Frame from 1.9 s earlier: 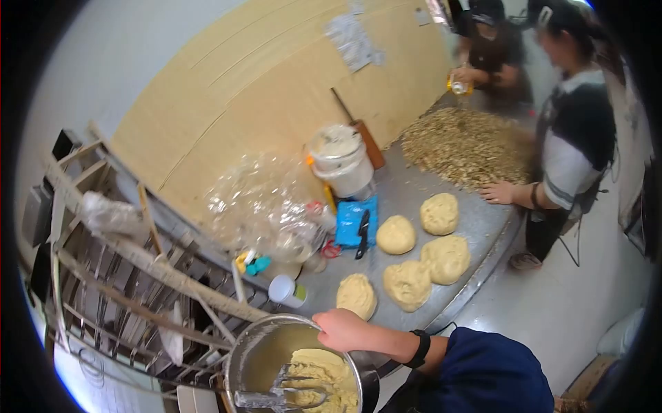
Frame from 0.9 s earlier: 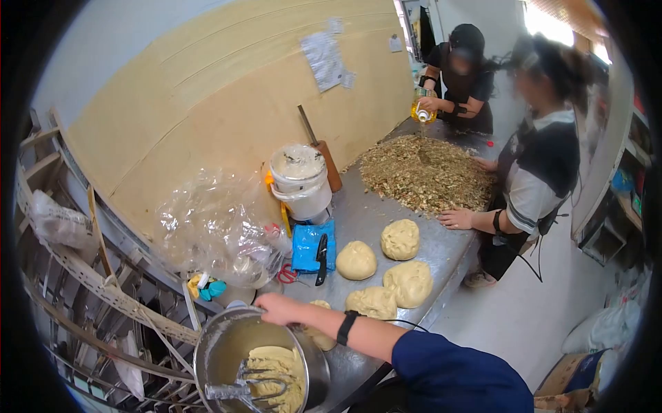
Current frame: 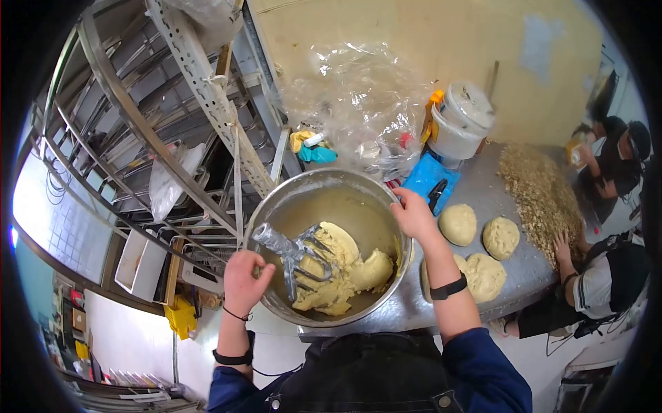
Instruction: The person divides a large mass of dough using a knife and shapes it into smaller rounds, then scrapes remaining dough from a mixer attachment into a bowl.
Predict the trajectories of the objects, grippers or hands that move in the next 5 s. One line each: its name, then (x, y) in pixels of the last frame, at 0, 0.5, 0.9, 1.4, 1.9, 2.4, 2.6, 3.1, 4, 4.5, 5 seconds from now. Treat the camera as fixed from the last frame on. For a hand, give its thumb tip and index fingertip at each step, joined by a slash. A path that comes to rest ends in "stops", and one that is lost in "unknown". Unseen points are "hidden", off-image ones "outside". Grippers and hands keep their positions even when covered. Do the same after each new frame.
metal mixer paddle: (294, 254) (294, 254) (309, 246) (300, 239) (279, 262) (264, 263) (261, 258) (249, 246) (233, 236) (237, 249) (246, 242)
left hand: (271, 268)/(259, 266) (299, 271)/(285, 264) (325, 254)/(326, 250) (315, 254)/(318, 246) (291, 299)/(278, 257) (271, 304)/(252, 255) (264, 300)/(242, 250) (238, 294)/(232, 253) (206, 313)/(194, 274) (209, 307)/(197, 253) (219, 297)/(213, 250)
right hand: (394, 205)/(395, 191) (395, 205)/(395, 192) (396, 205)/(396, 195) (395, 208)/(395, 195) (325, 224)/(311, 214) (314, 215)/(315, 202) (316, 210)/(315, 198) (326, 211)/(327, 196) (336, 220)/(345, 224) (352, 209)/(354, 220) (346, 200)/(350, 204)

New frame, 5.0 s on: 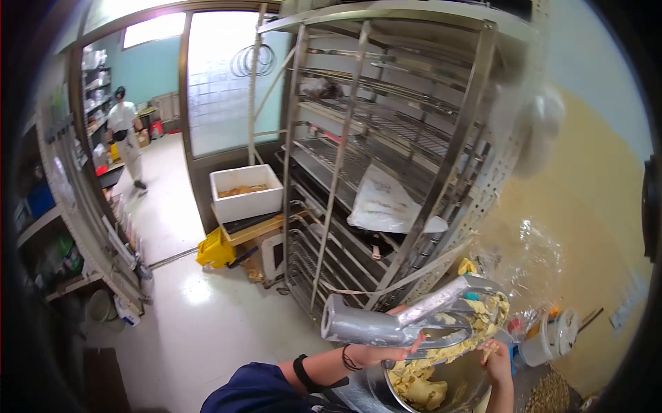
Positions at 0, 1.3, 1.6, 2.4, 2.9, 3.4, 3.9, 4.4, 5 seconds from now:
metal mixer paddle: (426, 322) (436, 343) (445, 335) (447, 320) (448, 334) (440, 330) (435, 324) (443, 330) (448, 334)
left hand: (407, 353)/(426, 318) (424, 372)/(428, 342) (422, 377)/(431, 350) (403, 364)/(418, 326) (399, 351)/(417, 325) (393, 342)/(409, 321) (391, 348)/(406, 320) (408, 362)/(419, 332) (422, 369)/(432, 343)
right hand: (484, 345)/(484, 349) (492, 328)/(492, 315) (496, 322)/(494, 314) (503, 327)/(497, 334) (536, 311)/(505, 296) (528, 317)/(511, 307) (484, 328)/(477, 332) (505, 315)/(496, 320) (508, 307)/(504, 308)

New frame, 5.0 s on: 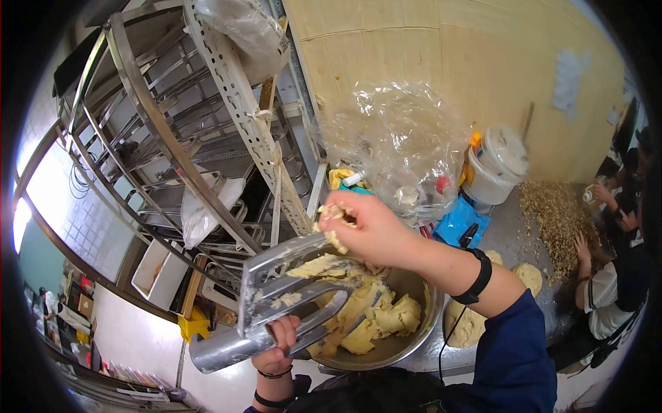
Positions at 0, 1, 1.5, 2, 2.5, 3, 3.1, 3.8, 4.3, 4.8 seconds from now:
metal mixer paddle: (290, 299) (286, 299) (277, 299) (312, 294) (312, 296) (306, 295) (297, 295) (304, 309) (297, 303) (285, 307)
left hand: (281, 353)/(275, 321) (261, 349)/(257, 312) (257, 354)/(252, 318) (268, 333)/(276, 305) (272, 330)/(280, 306) (270, 332)/(276, 307) (262, 333)/(265, 306) (322, 353)/(312, 327) (299, 348)/(295, 330) (293, 338)/(287, 318)
right hand: (325, 228)/(331, 227) (339, 242)/(338, 240) (374, 261)/(363, 256) (334, 231)/(295, 239) (327, 243)/(301, 250) (377, 237)/(362, 240) (370, 237)/(361, 242) (333, 276)/(320, 257) (357, 272)/(359, 263) (356, 291)/(330, 274)

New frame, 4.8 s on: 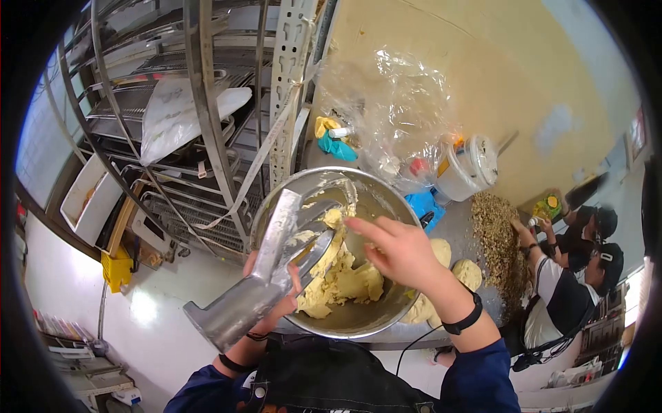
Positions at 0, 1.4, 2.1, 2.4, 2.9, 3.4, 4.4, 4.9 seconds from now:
metal mixer paddle: (284, 258) (301, 260) (298, 244) (298, 245) (299, 238) (296, 236) (318, 198) (353, 195)
left hand: (294, 299)/(286, 272) (305, 304)/(295, 275) (290, 310)/(287, 274) (290, 315)/(291, 282) (282, 312)/(276, 259) (273, 301)/(267, 257) (289, 272)/(287, 217) (334, 253)/(336, 222)
right hand: (373, 247)/(354, 224) (357, 248)/(344, 226) (378, 256)/(364, 215) (372, 248)/(357, 215) (390, 229)/(390, 218) (380, 259)/(377, 224) (332, 277)/(327, 254) (319, 271)/(314, 263)

